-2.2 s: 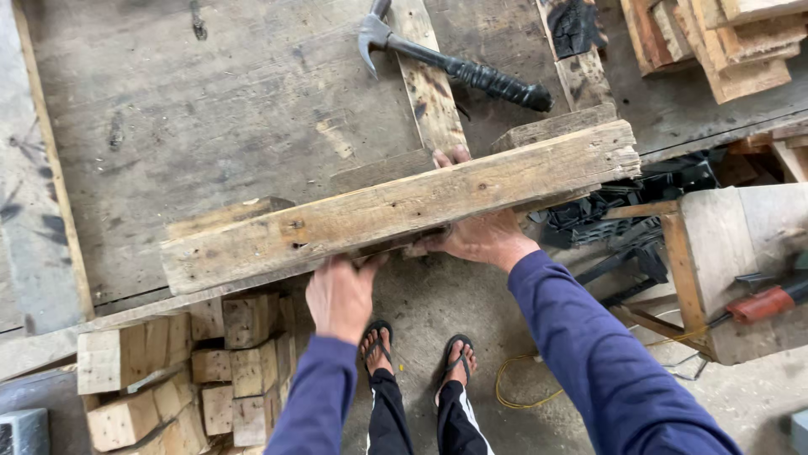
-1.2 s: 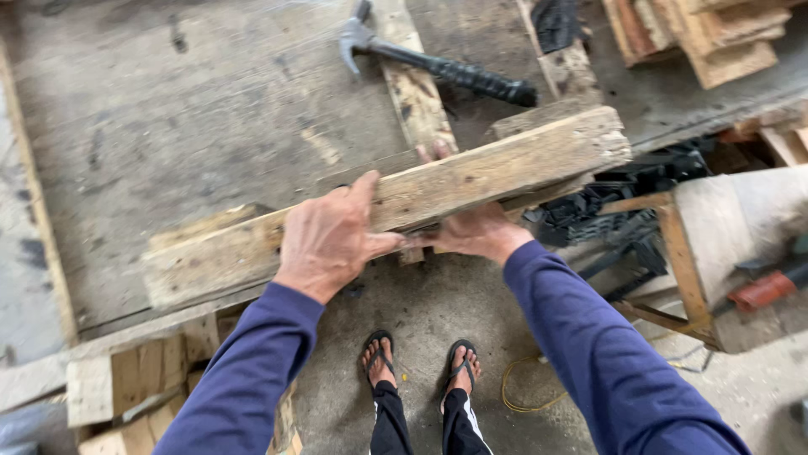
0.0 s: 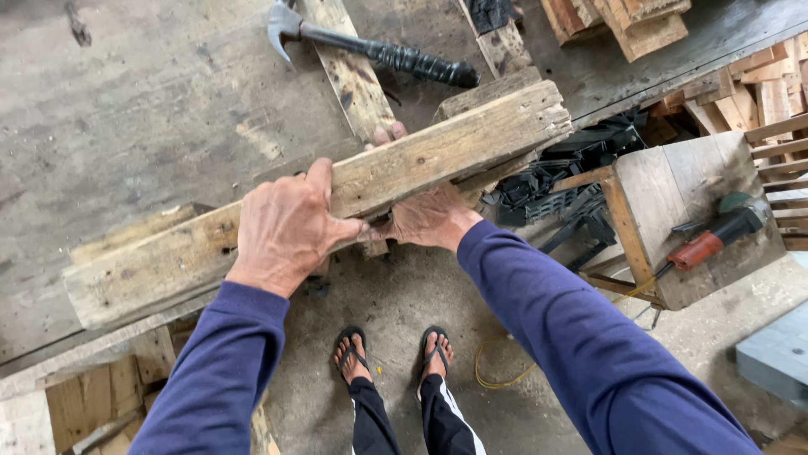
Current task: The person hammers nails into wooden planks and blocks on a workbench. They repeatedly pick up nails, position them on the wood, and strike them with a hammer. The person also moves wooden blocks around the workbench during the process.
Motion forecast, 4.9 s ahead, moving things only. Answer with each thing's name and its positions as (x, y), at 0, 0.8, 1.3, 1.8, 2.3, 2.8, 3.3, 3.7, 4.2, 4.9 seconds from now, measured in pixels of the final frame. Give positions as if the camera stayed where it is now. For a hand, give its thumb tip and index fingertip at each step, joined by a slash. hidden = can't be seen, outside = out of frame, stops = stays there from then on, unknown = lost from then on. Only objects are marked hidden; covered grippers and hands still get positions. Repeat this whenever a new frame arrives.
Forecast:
long weathered wooden plank: (333, 198) (338, 196) (342, 197) (359, 184) (355, 180) (345, 190) (349, 191) (342, 196) (338, 198) (330, 199)
grey-brown wooden block: (297, 171) (301, 166) (301, 167) (280, 174) (296, 159) (263, 169) (298, 162) (297, 164) (295, 163) (290, 165)
bunch of dark nails: hidden hidden hidden (117, 211) (148, 185) (174, 194) hidden hidden hidden hidden
left hand: (368, 228)/(321, 186) (320, 263)/(307, 278) (316, 277)/(297, 255) (127, 194)/(135, 186) (163, 176)/(156, 167) (192, 180)/(182, 175) (283, 256)/(237, 205) (279, 253)/(235, 212) (279, 260)/(233, 214) (305, 251)/(256, 184)
right hand: (361, 231)/(375, 145) (365, 242)/(369, 149) (365, 244)/(367, 149) (374, 266)/(399, 202) (240, 306)/(259, 276) (258, 324)/(260, 287) (343, 243)/(363, 171) (351, 233)/(346, 159) (350, 237)/(360, 152) (346, 240)/(349, 163)

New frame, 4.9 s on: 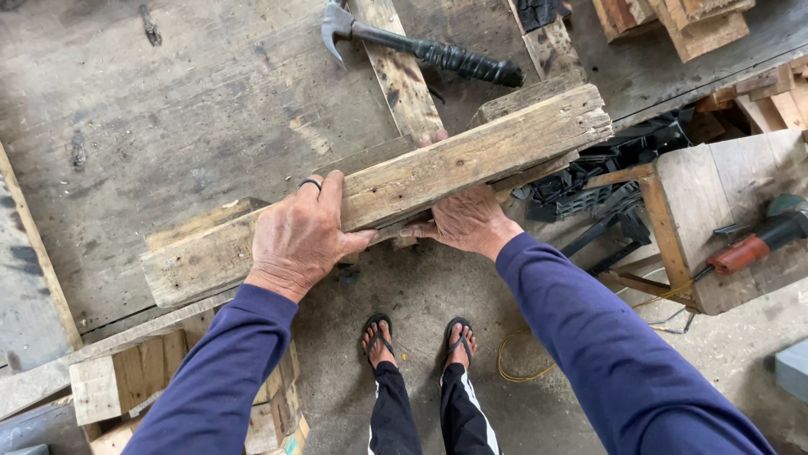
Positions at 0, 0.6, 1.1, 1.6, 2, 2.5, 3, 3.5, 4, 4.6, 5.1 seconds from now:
long weathered wooden plank: (385, 192) (384, 194) (384, 191) (379, 197) (383, 197) (401, 190) (401, 191) (400, 187) (401, 183) (395, 190) (391, 192)
grey-brown wooden block: (366, 158) (363, 162) (364, 161) (364, 163) (365, 166) (354, 170) (382, 159) (360, 157) (374, 146) (379, 152) (378, 153)
left hand: (375, 239)/(335, 174) (376, 240)/(337, 174) (300, 190)/(290, 170) (298, 179)/(302, 172) (297, 177)/(303, 171) (287, 181)/(296, 174) (292, 182)/(300, 175) (337, 255)/(294, 180) (378, 230)/(342, 182) (374, 232)/(339, 188) (372, 229)/(335, 189)
right hand: (405, 232)/(412, 158) (403, 236)/(412, 156) (406, 236)/(420, 147) (406, 237)/(426, 146) (406, 237)/(424, 148) (360, 367)/(372, 290) (303, 276)/(321, 274) (317, 294)/(323, 263) (399, 228)/(430, 132) (400, 234)/(423, 134) (401, 234)/(423, 134)

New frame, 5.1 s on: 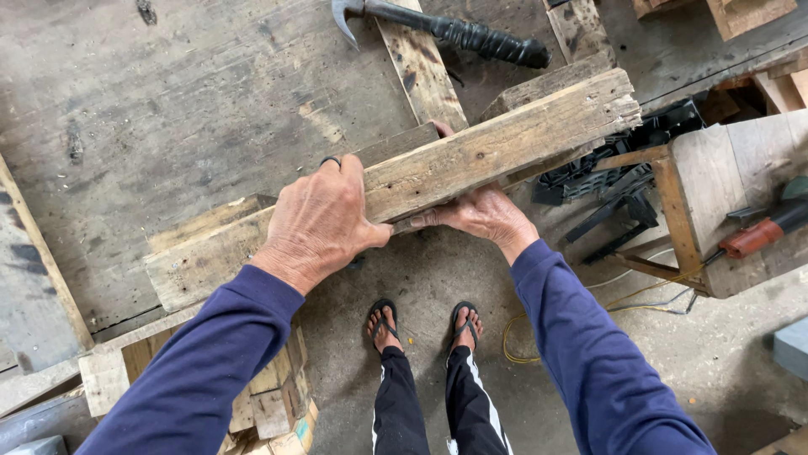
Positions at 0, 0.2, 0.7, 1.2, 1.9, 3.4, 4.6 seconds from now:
long weathered wooden plank: (401, 185) (403, 186) (395, 192) (397, 185) (392, 186) (398, 184) (384, 210)
bunch of dark nails: hidden hidden hidden (307, 164) (281, 167) (300, 156) (351, 190)
left hand: (386, 227)/(346, 185) (391, 229)/(348, 184) (358, 182)/(335, 165) (317, 159)/(319, 161) (295, 157)/(306, 159) (329, 136)/(335, 134) (374, 168)/(363, 165)
right hand: (414, 230)/(437, 123) (414, 229)/(440, 121) (418, 235)/(440, 134) (427, 237)/(437, 133) (302, 299)/(325, 263) (449, 404)/(450, 380) (509, 49)/(502, 34)

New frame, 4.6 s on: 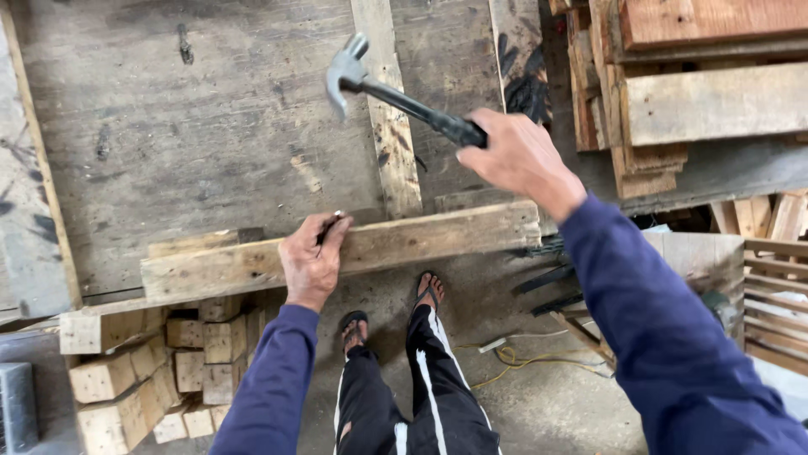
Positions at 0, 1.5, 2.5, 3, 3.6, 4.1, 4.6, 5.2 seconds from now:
claw hammer with black handle: (417, 110) (446, 296) (510, 302) (546, 291) (455, 284) (448, 291) (440, 289) (436, 300)
long weathered wooden plank: (347, 250) (349, 239) (351, 229) (356, 230) (366, 225) stops
bunch of dark nails: (324, 231) hidden (323, 187) (318, 186) (337, 187) (344, 236) (324, 248) hidden
single steel nail: hidden hidden hidden hidden hidden (339, 234) (332, 236) (325, 248)
left hand: (346, 218)/(339, 213) (394, 224)/(397, 214) (336, 184)/(334, 180) (324, 180)/(326, 179) (311, 164)/(330, 172) (329, 215)/(334, 208) (319, 208)/(328, 218) (337, 239)/(326, 236)
right hand: (468, 151)/(471, 133) (440, 353)/(447, 348) (470, 373)/(469, 351) (483, 365)/(480, 337) (442, 331)/(442, 335) (439, 331)/(438, 338) (434, 328)/(437, 335) (433, 344)/(435, 345)

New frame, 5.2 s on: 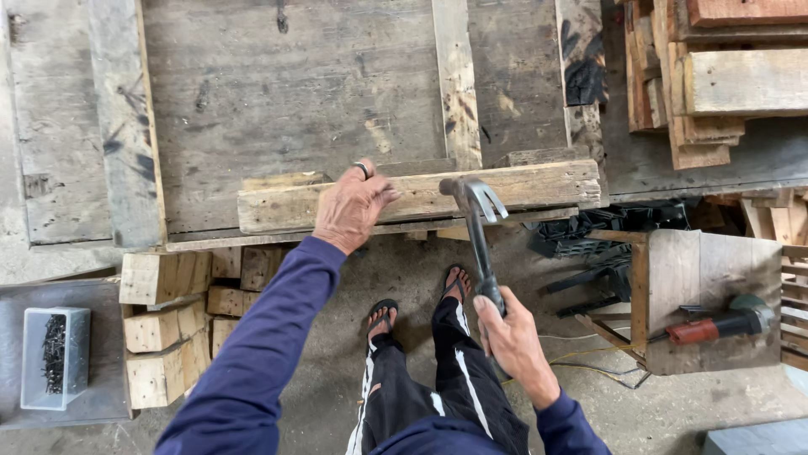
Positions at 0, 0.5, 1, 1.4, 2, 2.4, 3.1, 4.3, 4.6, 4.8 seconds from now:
claw hammer with black handle: (482, 259) (460, 258) (452, 256) (458, 257) (441, 203) (469, 269) (589, 368) (454, 259) (569, 233) (607, 187)
long weathered wooden plank: (420, 197) (420, 197) (420, 197) (420, 197) (416, 192) (420, 188) (415, 187) (418, 197) (402, 191) (403, 186)
bunch of dark nails: hidden hidden hidden (367, 185) hidden hidden (329, 144) hidden hidden hidden
left hand: (397, 194)/(385, 192) (396, 192)/(394, 181) (397, 191)/(397, 182) (384, 184)/(382, 175) (385, 219)/(372, 187) (327, 139)/(329, 132) (333, 138)/(329, 130) (353, 148)/(351, 139) (394, 164)/(383, 159) (394, 161)/(385, 155)
right hand: (478, 298)/(477, 303) (461, 305)/(464, 311) (454, 305)/(460, 308) (459, 299)/(461, 305) (453, 252)/(459, 259) (465, 317)/(468, 320) (534, 333)/(506, 307) (462, 294)/(459, 309) (559, 268)/(572, 264) (601, 222)/(621, 212)

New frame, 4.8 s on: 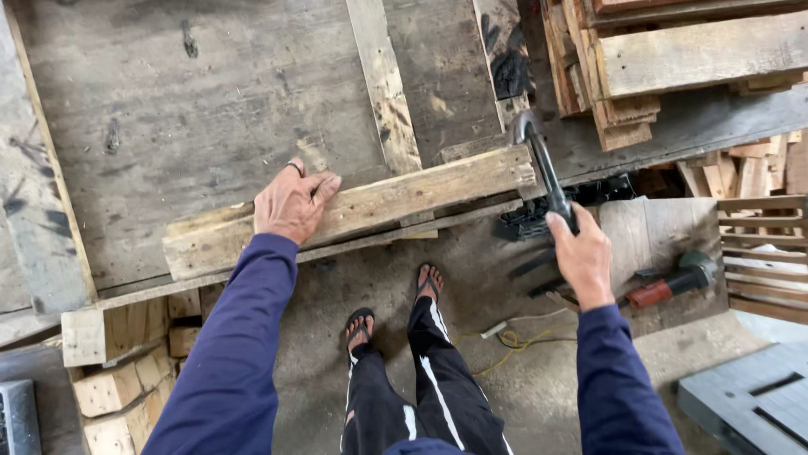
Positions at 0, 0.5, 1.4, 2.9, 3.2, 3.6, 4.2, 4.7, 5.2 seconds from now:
claw hammer with black handle: (550, 183) (531, 131) stops
left hand: (340, 188)/(331, 182) (340, 186)/(325, 183) (346, 183)/(329, 189) (334, 182)/(320, 196) (337, 175)/(322, 184) (376, 175)/(361, 178) (456, 155)/(439, 162) (526, 125)/(509, 128) (522, 171)/(508, 171)
right hand: (553, 216)/(571, 203) (553, 169)/(569, 142) (404, 260)/(411, 209) (378, 253)/(400, 175) (381, 256)/(403, 178) (385, 256)/(408, 202) (530, 257)/(528, 245) (576, 290)/(569, 279) (590, 352)/(587, 341)

